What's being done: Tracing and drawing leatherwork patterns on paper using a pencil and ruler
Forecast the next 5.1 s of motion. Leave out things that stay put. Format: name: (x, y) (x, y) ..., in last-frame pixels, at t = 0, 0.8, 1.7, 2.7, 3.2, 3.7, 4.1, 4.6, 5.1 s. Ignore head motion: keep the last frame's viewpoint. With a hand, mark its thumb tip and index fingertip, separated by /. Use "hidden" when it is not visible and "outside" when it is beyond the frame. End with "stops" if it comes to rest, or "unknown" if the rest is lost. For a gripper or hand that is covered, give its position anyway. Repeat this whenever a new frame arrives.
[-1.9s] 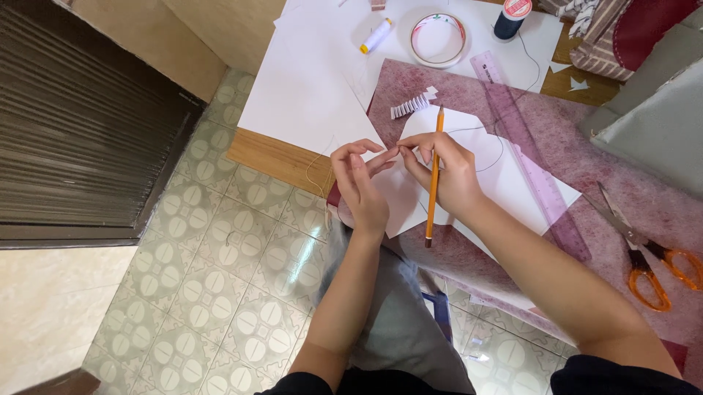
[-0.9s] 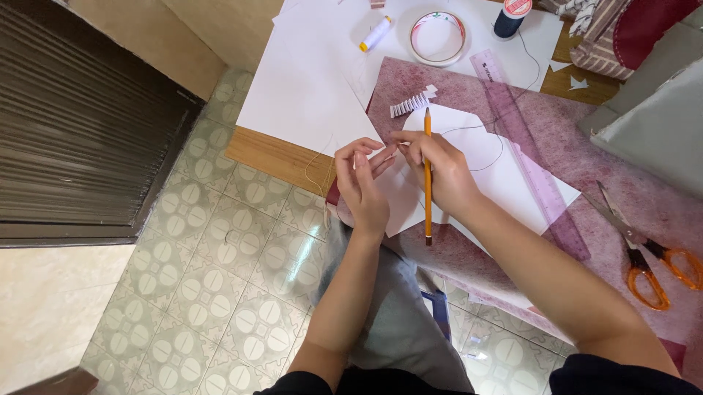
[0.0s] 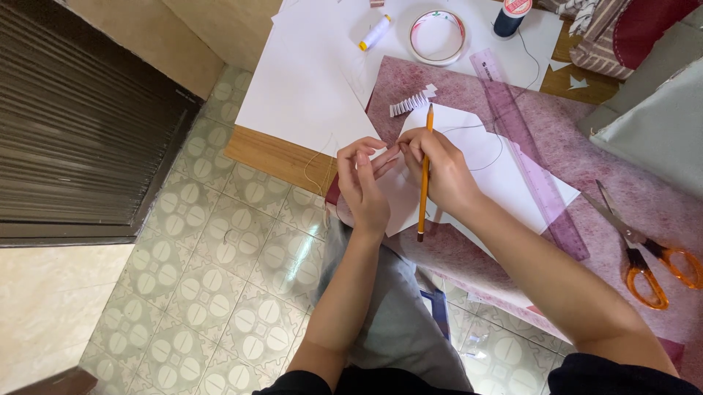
left hand: (356, 154)/(370, 152) (356, 154)/(371, 153) (369, 154)/(384, 154) (368, 152)/(384, 154) (367, 152)/(386, 157) (370, 149)/(388, 160) (374, 149)/(391, 160) (377, 149)/(393, 163) (367, 145)/(383, 154)
right hand: (409, 148)/(421, 162) (406, 146)/(419, 159) (409, 146)/(420, 161) (406, 146)/(418, 156) (415, 144)/(425, 155) (397, 161)/(407, 164) (400, 163)/(410, 164) (398, 166)/(411, 165) (399, 155)/(408, 162)

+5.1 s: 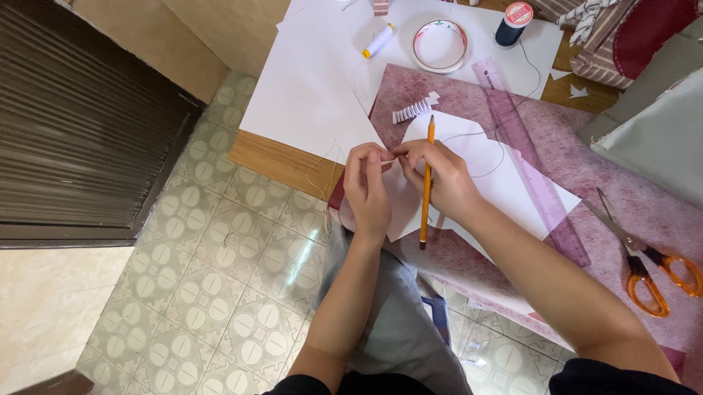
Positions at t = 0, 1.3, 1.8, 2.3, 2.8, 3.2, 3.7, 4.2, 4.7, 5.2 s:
orange pencil: (427, 182) (457, 171) (436, 181) (448, 167) (453, 165) (446, 167) (442, 184) (445, 180) (436, 187) (438, 190)
left hand: (370, 151)/(386, 159) (364, 252)/(359, 233) (381, 249)/(382, 239) (380, 249)/(384, 237) (379, 254)/(380, 237) (380, 248)/(381, 252) (382, 242)/(385, 247) (382, 243)/(385, 250) (347, 228)/(356, 235) (315, 223)/(291, 214)
right hand: (401, 161)/(410, 168) (442, 137)/(417, 119) (383, 174)/(387, 164) (397, 154)/(399, 174) (413, 148)/(404, 174) (410, 151)/(401, 180) (384, 180)/(395, 199) (387, 184)/(403, 205) (381, 189)/(394, 208) (381, 183)/(388, 199)

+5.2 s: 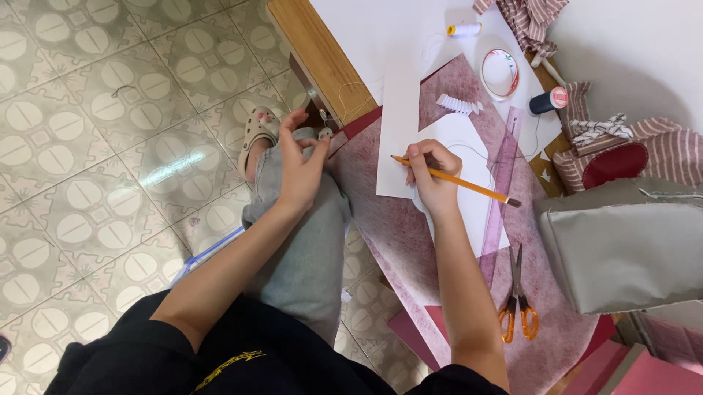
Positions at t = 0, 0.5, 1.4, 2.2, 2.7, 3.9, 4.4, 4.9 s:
orange pencil: (455, 180) (456, 179) (396, 288) (285, 344) (282, 339) (302, 353) (485, 193) (483, 199)
left hand: (324, 138)/(303, 113) (333, 131)/(322, 114) (360, 220)/(367, 206) (300, 294)/(314, 273) (299, 294)/(310, 274) (302, 289)/(302, 282) (381, 201)/(407, 181) (391, 193)/(403, 190)
right hand: (412, 145)/(407, 162) (418, 141)/(411, 153) (398, 232)/(380, 215) (282, 296)/(285, 302) (274, 290)/(282, 303) (277, 332)/(289, 285) (489, 156)/(468, 155) (487, 158)/(473, 161)

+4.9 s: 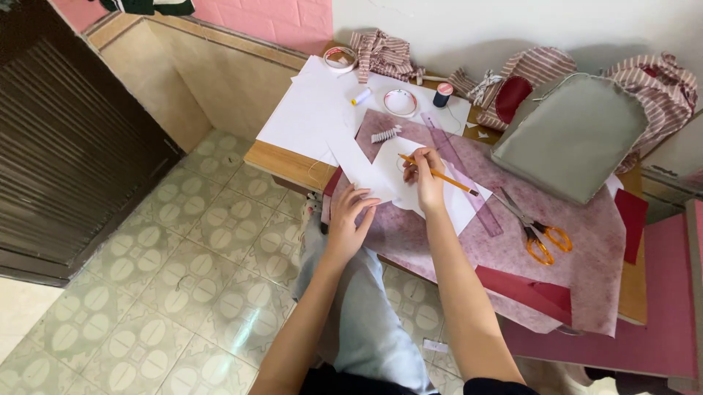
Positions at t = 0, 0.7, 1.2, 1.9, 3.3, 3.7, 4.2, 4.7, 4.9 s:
orange pencil: (438, 174) (443, 170) (438, 167) (440, 170) (436, 172) (422, 141) (415, 135) (413, 143) (435, 165)
left hand: (375, 209)/(381, 202) (368, 213)/(370, 201) (348, 239)/(348, 226) (338, 263)/(345, 254) (328, 250)/(330, 246) (341, 242)/(341, 238) (357, 182)/(346, 163) (365, 192)/(356, 176) (377, 199)/(364, 183)
right hand: (418, 150)/(413, 157) (423, 147)/(418, 153) (421, 144)/(415, 151) (424, 146)/(416, 154) (421, 145)/(414, 150) (406, 115)/(395, 126) (398, 114)/(388, 131) (379, 136)/(384, 143) (398, 161)/(403, 176)

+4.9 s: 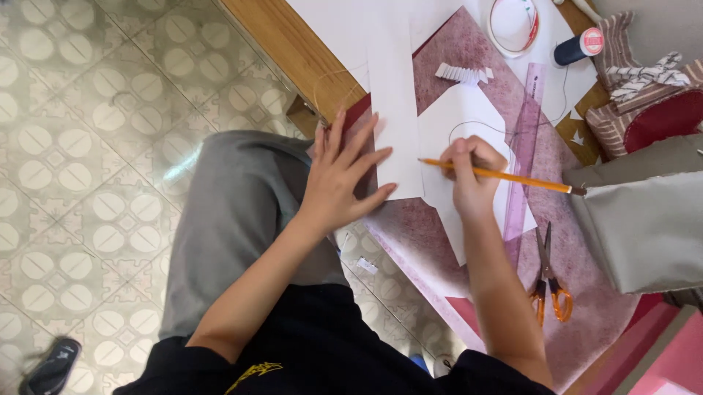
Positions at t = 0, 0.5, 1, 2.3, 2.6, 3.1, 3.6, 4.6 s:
left hand: (397, 187)/(391, 152) (403, 193)/(400, 160) (407, 193)/(402, 158) (409, 196)/(403, 159) (409, 197)/(403, 160) (409, 196)/(403, 160) (407, 199)/(401, 161) (387, 216)/(376, 161)
right hand: (454, 138)/(447, 160) (493, 164)/(440, 190) (478, 163)/(440, 195) (479, 165)/(441, 193) (480, 165)/(440, 193) (481, 162)/(440, 192) (492, 152)/(447, 184) (501, 151)/(449, 176)

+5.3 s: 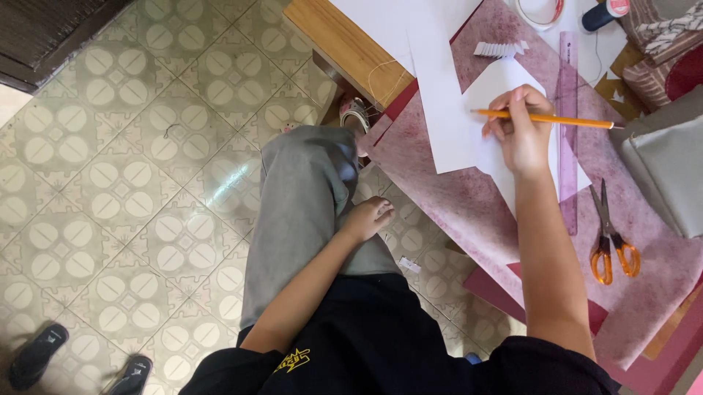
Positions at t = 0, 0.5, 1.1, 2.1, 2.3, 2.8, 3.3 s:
orange pencil: (544, 118) (473, 184) (469, 184) (470, 186) (473, 183) (470, 180) (479, 177)
left hand: (394, 212)/(391, 206) (379, 229)/(380, 225) (382, 233)/(381, 226) (377, 234)/(377, 231) (373, 232)/(371, 227) (374, 229)/(373, 224) (381, 230)/(383, 226)
right hand: (521, 86)/(501, 107) (433, 165)/(462, 149) (434, 169)/(466, 164) (445, 165)/(472, 128) (445, 165)/(471, 168) (449, 166)/(476, 169) (461, 163)/(492, 171)

